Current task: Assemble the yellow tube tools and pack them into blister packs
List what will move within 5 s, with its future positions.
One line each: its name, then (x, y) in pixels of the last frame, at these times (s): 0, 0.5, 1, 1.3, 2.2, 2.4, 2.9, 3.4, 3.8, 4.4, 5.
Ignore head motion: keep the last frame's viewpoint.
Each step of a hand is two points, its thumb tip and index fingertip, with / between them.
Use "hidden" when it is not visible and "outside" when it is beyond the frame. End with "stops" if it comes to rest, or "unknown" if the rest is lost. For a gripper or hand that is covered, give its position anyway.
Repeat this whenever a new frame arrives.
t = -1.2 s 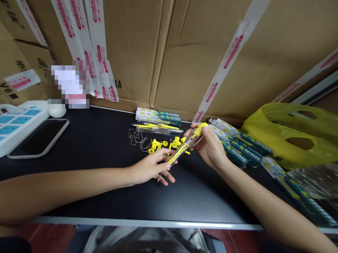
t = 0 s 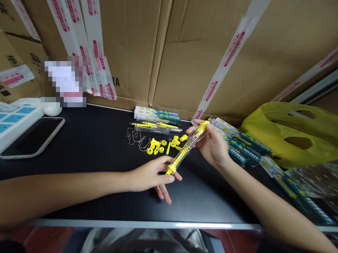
clear tube spring scale with yellow caps: (187, 146) (187, 147) (180, 145) (172, 144) (159, 157) (158, 157) (152, 150) (152, 153) (157, 166) (155, 161) (157, 171)
long white and teal packaging box: (233, 155) (233, 155) (233, 155) (233, 155) (233, 155) (224, 144) (202, 172) (201, 172) (205, 180) (220, 176) (217, 177)
left hand: (180, 179)/(179, 167) (181, 183)/(180, 170) (173, 163)/(168, 154) (168, 154)/(166, 152) (166, 162)/(165, 153) (166, 162)/(166, 154) (163, 153)/(156, 152) (166, 162)/(163, 152) (172, 178)/(169, 165) (163, 169)/(169, 152) (155, 171)/(165, 152)
right hand: (207, 122)/(196, 121) (206, 122)/(194, 122) (200, 128)/(191, 126) (191, 134)/(185, 130) (203, 130)/(208, 125) (205, 134)/(210, 129) (185, 169)/(181, 161) (188, 170)/(180, 155) (180, 182)/(174, 159) (183, 167)/(181, 156) (178, 172)/(173, 161)

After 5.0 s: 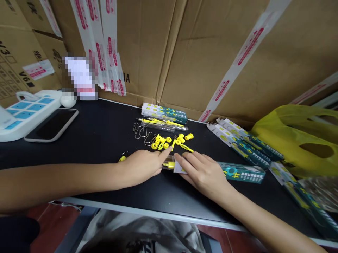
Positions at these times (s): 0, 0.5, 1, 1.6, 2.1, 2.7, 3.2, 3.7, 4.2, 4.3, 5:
clear tube spring scale with yellow caps: (160, 164) (163, 169) (174, 153) (180, 154) (179, 160) (179, 161) (179, 163) hidden hidden hidden hidden
long white and teal packaging box: (219, 170) (213, 170) (219, 167) (219, 169) (216, 172) (216, 172) (214, 173) (215, 174) (215, 175) (216, 175) (212, 174)
left hand: (158, 165)/(169, 147) (167, 176)/(178, 144) (166, 161)/(170, 136) (171, 154)/(168, 147) (174, 161)/(171, 154) (172, 164)/(170, 163) (171, 165)/(170, 165) (177, 166)/(173, 162) (174, 166)/(173, 166) (174, 167)/(175, 170) (175, 179)/(179, 159)
right hand: (181, 167)/(176, 156) (177, 169)/(169, 164) (187, 158)/(182, 150) (185, 163)/(187, 151) (182, 167)/(183, 160) (182, 167)/(184, 160) (181, 169)/(180, 162) (181, 167)/(181, 158) (181, 167)/(181, 158) (180, 169)/(180, 159) (176, 172)/(178, 153)

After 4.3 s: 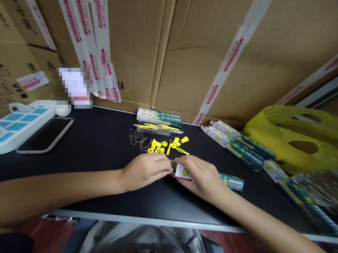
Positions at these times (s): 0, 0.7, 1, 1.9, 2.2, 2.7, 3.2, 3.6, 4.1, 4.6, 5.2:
long white and teal packaging box: (209, 178) (206, 177) (204, 177) (196, 165) (185, 156) (179, 166) (180, 165) (179, 167) (179, 168) (180, 170) (168, 137)
left hand: (170, 172)/(171, 175) (171, 184)/(175, 164) (170, 182)/(174, 164) (169, 158)/(170, 152) (155, 136)/(150, 130) (152, 131)/(155, 125) (154, 131)/(157, 132) (152, 131)/(152, 117) (153, 132)/(161, 129) (158, 139)/(163, 129) (140, 121)/(143, 123)
right hand: (177, 173)/(176, 164) (173, 177)/(174, 157) (174, 176)/(173, 157) (179, 170)/(179, 151) (186, 158)/(182, 153) (176, 161)/(177, 158) (177, 160)/(179, 157) (177, 163)/(177, 159) (176, 165)/(176, 161) (176, 166)/(176, 161) (202, 137)/(195, 145)

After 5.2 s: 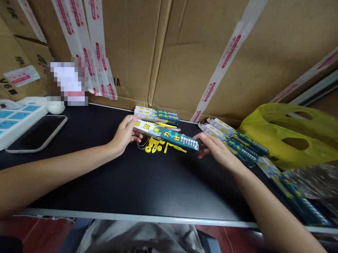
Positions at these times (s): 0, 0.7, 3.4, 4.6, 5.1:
long white and teal packaging box: (165, 134) (165, 132) (160, 116) stops
left hand: (136, 119)/(140, 120) (139, 121)/(141, 122) (139, 104)/(140, 104) unknown
right hand: (198, 135)/(192, 143) (197, 134)/(197, 137) (181, 111)/(182, 113) (177, 155)/(173, 156) (174, 139)/(173, 139)

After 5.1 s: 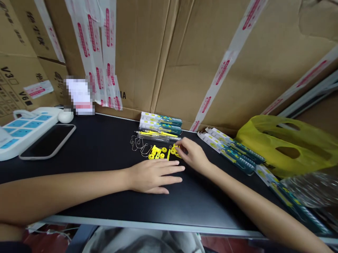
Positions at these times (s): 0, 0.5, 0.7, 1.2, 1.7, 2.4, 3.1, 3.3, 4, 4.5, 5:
flat yellow rod with spring: (164, 134) (164, 134) (161, 133) (185, 144) (185, 157) (175, 169) (168, 161) (167, 169) (175, 192) (174, 190) (167, 170)
left hand: (167, 191)/(179, 182) (166, 192)/(177, 181) (167, 193)/(178, 181) (168, 186)/(179, 175) (168, 178)/(175, 169) (170, 167)/(167, 162) (164, 156)/(158, 156) (169, 175)/(170, 168) (169, 191)/(172, 188) (168, 190)/(170, 188) (167, 174)/(169, 173)
right hand: (176, 147)/(175, 148) (165, 135)/(165, 135) (166, 133)/(166, 133) (179, 135)/(181, 143) (177, 146)/(178, 155) (174, 166)/(175, 179) (176, 157)/(180, 168) (176, 160)/(181, 170) (166, 155)/(163, 150) (149, 151)/(150, 149) (176, 164)/(174, 159)

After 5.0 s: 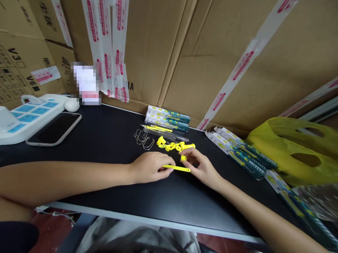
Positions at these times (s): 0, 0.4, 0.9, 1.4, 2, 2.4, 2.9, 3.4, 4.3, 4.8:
small yellow ring cap: (183, 159) (189, 163) (186, 165) (187, 168) (186, 166) (178, 168) (166, 163) hidden hidden hidden
left hand: (172, 170)/(174, 170) (170, 166)/(172, 165) (170, 165)/(172, 166) (173, 168)/(174, 169) (174, 169)/(175, 169) (173, 171)/(175, 165) (171, 167)/(171, 167) (174, 171)/(174, 171) (173, 178)/(172, 175) (172, 173)/(174, 172)
right hand: (182, 161)/(180, 156) (184, 166)/(185, 161) (186, 167)/(184, 167) (185, 175)/(187, 165) (184, 167)/(187, 172) (179, 171)/(180, 172) (184, 163)/(187, 173) (183, 165)/(182, 172) (136, 129)/(139, 134) (150, 130)/(151, 130)

